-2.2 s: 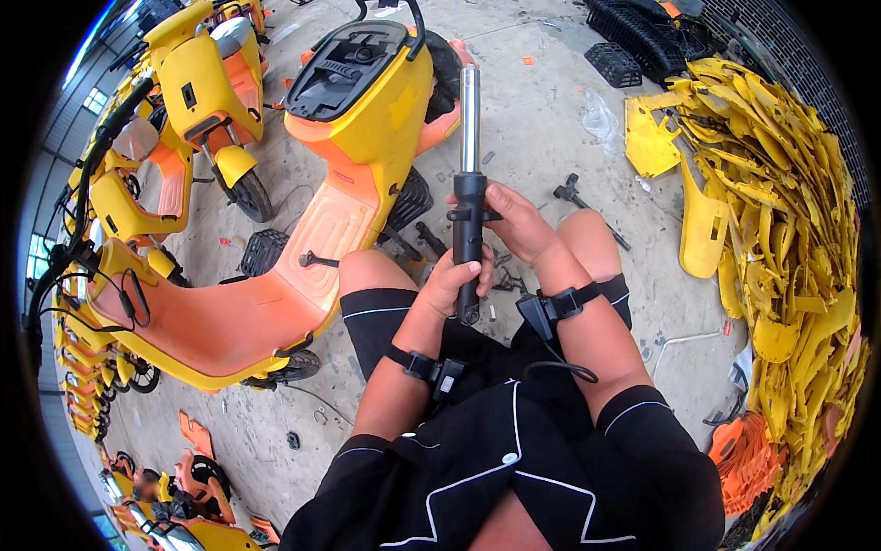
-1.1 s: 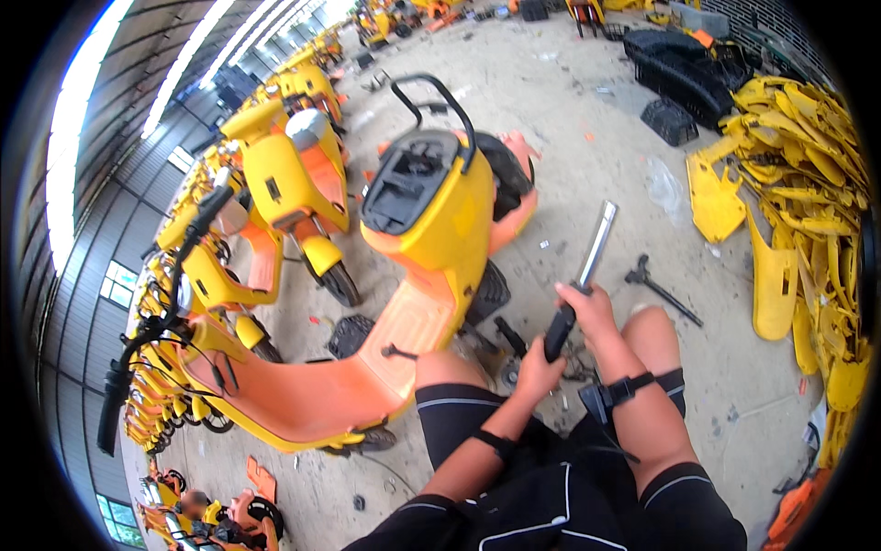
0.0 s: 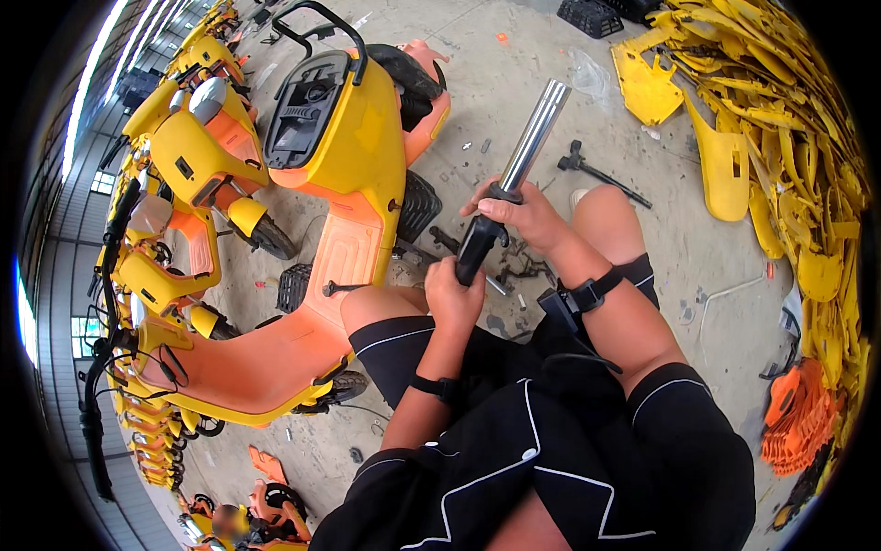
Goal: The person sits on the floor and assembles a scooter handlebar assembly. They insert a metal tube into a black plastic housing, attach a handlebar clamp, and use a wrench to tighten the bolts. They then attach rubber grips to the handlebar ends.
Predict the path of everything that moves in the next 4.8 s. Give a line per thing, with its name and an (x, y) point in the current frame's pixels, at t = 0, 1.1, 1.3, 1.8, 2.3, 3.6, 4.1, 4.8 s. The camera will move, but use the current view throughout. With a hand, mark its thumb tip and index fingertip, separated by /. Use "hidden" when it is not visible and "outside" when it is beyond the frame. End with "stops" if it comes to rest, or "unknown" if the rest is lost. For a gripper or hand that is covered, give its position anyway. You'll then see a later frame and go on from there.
black and chrome fork shock tube: (507, 190) (452, 220) (460, 217) (458, 204) (472, 215) (427, 211) (414, 222) (417, 229)
left hand: (477, 268)/(462, 265) (489, 210)/(483, 207) (494, 213)/(488, 219) (483, 194)/(478, 208) (488, 213)/(478, 220) (450, 202)/(447, 216) (437, 210)/(435, 223) (439, 221)/(432, 230)
right hand: (483, 207)/(476, 203) (462, 261)/(458, 236) (466, 260)/(462, 231) (481, 226)/(470, 169) (465, 229)/(467, 178) (530, 232)/(535, 228) (532, 264)/(535, 261) (558, 183)/(570, 192)

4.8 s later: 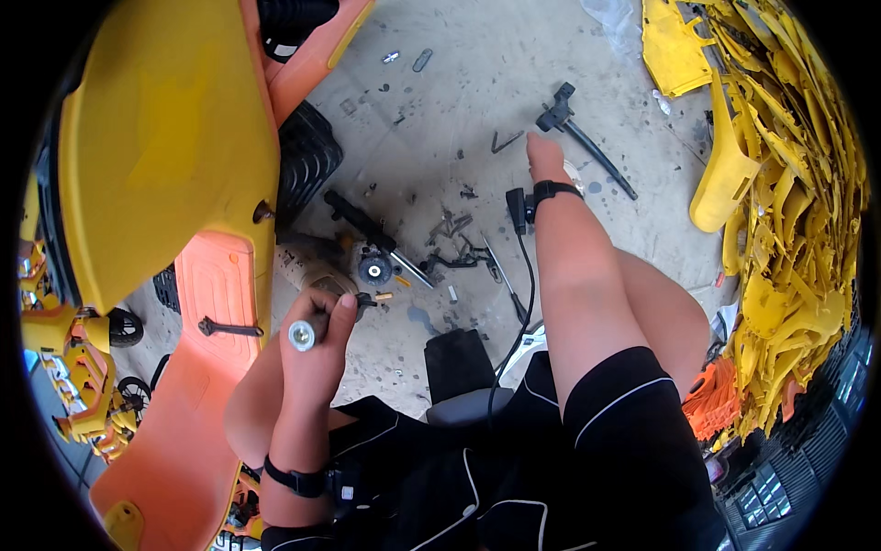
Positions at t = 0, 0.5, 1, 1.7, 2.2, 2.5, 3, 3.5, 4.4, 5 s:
black and chrome fork shock tube: (314, 324) (314, 290) (313, 273) (281, 284) (250, 275) (226, 301) (250, 293) (291, 282) (321, 278) (275, 285)
black fork clamp with steering stem: (567, 123) (564, 113) (534, 100) (381, 247) (359, 266) (361, 287) (371, 258) (369, 254) (387, 313) (380, 281)
left hand: (351, 299)/(340, 319) (353, 273)/(338, 284) (348, 256)/(329, 277) (306, 281)/(303, 290) (278, 270)/(282, 284) (253, 290)/(260, 305) (276, 295)/(276, 289) (310, 284)/(307, 286) (331, 287)/(326, 285) (297, 293)/(298, 286)
right hand: (526, 134)/(536, 146) (537, 116)/(546, 133) (564, 92)/(561, 111) (453, 217)/(447, 221) (434, 232)/(429, 231) (442, 255)/(435, 258) (441, 242)/(427, 247) (429, 235)/(418, 238) (391, 276)/(404, 245) (424, 284)/(434, 254)

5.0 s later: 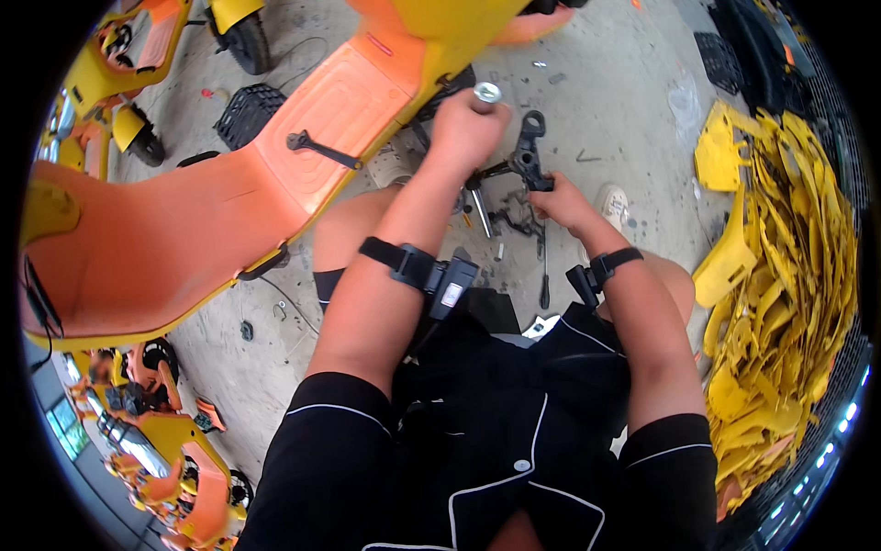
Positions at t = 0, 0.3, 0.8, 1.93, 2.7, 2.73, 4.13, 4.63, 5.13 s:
black and chrome fork shock tube: (483, 101) (471, 99) (440, 101) (438, 131) (452, 184) (453, 184) (460, 158) (459, 148) (516, 161)
black fork clamp with steering stem: (527, 157) (526, 189) (509, 176) (506, 170) (516, 180) (516, 179) (504, 188) stops
left hand: (503, 111)/(492, 114) (502, 106)/(484, 118) (474, 73)/(468, 97) (440, 85)/(466, 99) (467, 155)/(492, 154) (469, 154)/(495, 153) (481, 139)/(501, 156) (468, 125)/(497, 149) (494, 131)/(491, 85)
right hand: (531, 194)/(537, 184) (542, 224)/(549, 200) (529, 209)/(535, 189) (539, 208)/(538, 185) (545, 211)/(543, 190) (545, 210)/(542, 190) (539, 212)/(523, 190) (532, 212)/(524, 192) (531, 211)/(531, 189)

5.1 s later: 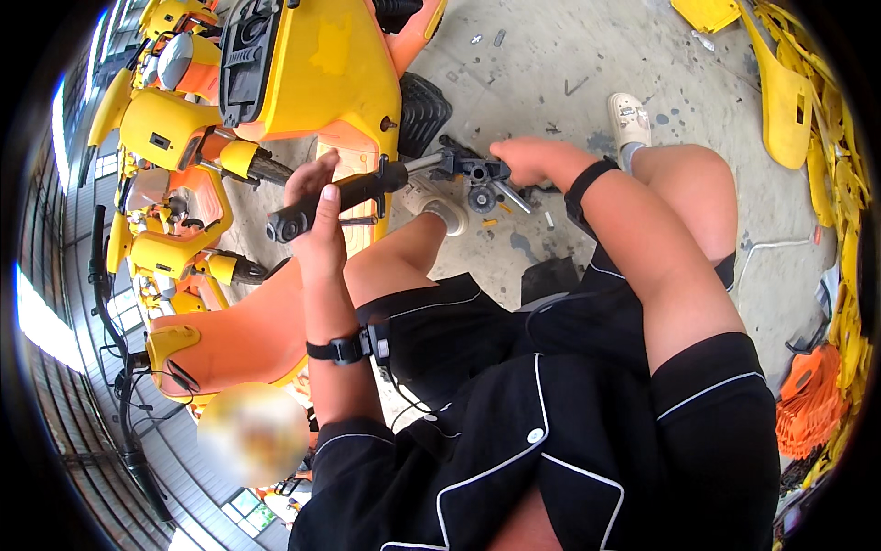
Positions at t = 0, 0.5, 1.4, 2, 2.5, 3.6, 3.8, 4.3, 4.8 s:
black and chrome fork shock tube: (374, 183) (385, 177) (379, 180) (377, 164) (390, 140) (489, 106) (507, 110) (510, 106) (517, 118)
black fork clamp with steering stem: (475, 169) (481, 165) (481, 170) (482, 165) (498, 152) (492, 143) (501, 141) stops
left hand: (332, 187)/(316, 161) (322, 171)/(326, 178) (322, 181)/(322, 191) (333, 147)/(328, 155) (362, 110)/(360, 119) (484, 175)/(462, 141) (507, 154)/(479, 129) stops
right hand: (514, 176)/(503, 158) (523, 167)/(506, 156) (520, 179)/(507, 165) (523, 172)/(511, 157) (537, 161)/(525, 145) (441, 134)/(440, 111) (458, 140)/(455, 113) (458, 134)/(450, 109) (462, 145)/(456, 116)

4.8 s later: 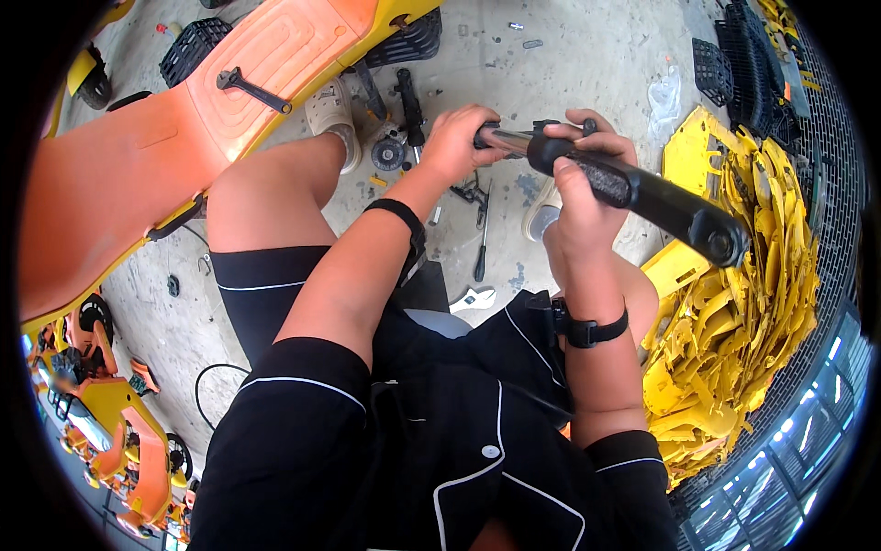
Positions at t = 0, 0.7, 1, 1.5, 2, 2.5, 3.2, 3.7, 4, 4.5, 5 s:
black and chrome fork shock tube: (578, 165) (573, 167) (552, 181) (536, 168) (585, 140) (509, 97) (419, 74) (421, 82) (422, 86) (490, 148) (509, 90)
black fork clamp with steering stem: (509, 143) (508, 138) (499, 142) (477, 138) (536, 175) (519, 156) (487, 141) (488, 146) (486, 146) (498, 157) (534, 163)
left hand: (498, 151)/(496, 119) (492, 155)/(490, 121) (485, 157)/(485, 124) (481, 155)/(477, 124) (464, 115)/(477, 73) (516, 138)/(513, 115) (462, 118)/(466, 105) (458, 135)/(465, 113) (456, 123)/(455, 65) (507, 173)/(527, 66) (562, 122)/(544, 98)
right hand: (558, 161)/(584, 138) (548, 165)/(574, 145) (529, 181)/(553, 161) (515, 168)/(535, 148) (560, 142)/(572, 115) (568, 142)/(573, 97) (515, 144)/(513, 126) (517, 140)/(514, 132) (509, 135)/(504, 127) (514, 137)/(504, 122) (549, 156)/(563, 136)

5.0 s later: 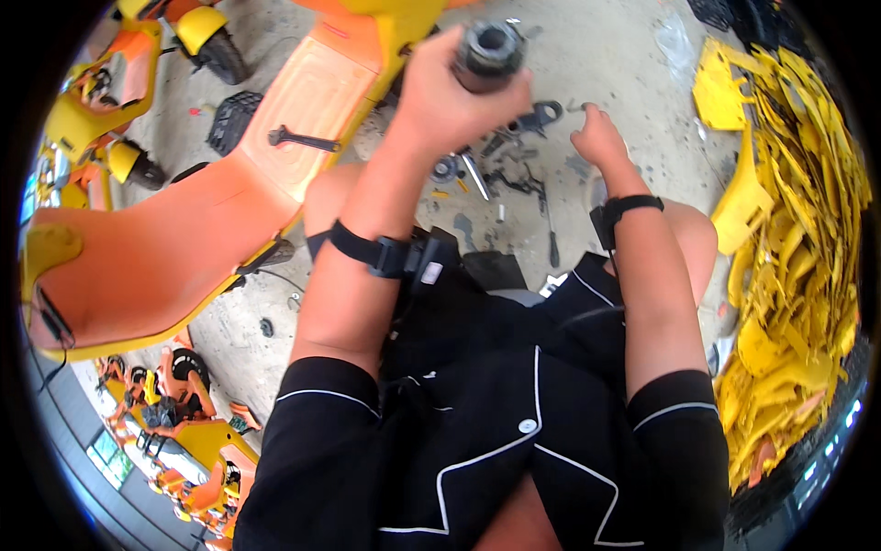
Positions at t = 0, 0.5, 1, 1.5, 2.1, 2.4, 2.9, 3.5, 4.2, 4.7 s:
black and chrome fork shock tube: (480, 76) (485, 80) (502, 104) (476, 110) (492, 133) (506, 140) (498, 136) (466, 138) (454, 79) (465, 69)
black fork clamp with steering stem: (523, 124) (562, 127) (573, 146) (527, 123) (528, 134) (538, 139) (531, 135) (560, 137) (514, 159) (502, 154)
large silver adjustable wrench: (553, 285) (553, 285) (518, 296) (496, 302) (500, 310) (543, 288) (587, 245) (650, 243) (768, 119) (775, 66)
left hand: (531, 84)/(509, 72) (497, 68)/(488, 62) (476, 81)/(452, 70) (462, 100)/(443, 70) (513, 155)/(480, 123) (530, 175)/(501, 147) (523, 168)/(493, 137) (439, 147)/(424, 129) (493, 81)/(478, 81) (503, 80)/(484, 76)
right hand: (577, 129)/(584, 107) (569, 155)/(576, 168) (735, 248)/(732, 252) (528, 291)/(529, 295) (543, 277)/(545, 295) (589, 256)/(593, 275) (575, 266)/(588, 274) (644, 271)/(641, 276) (727, 266)/(739, 255) (720, 223)/(734, 204)

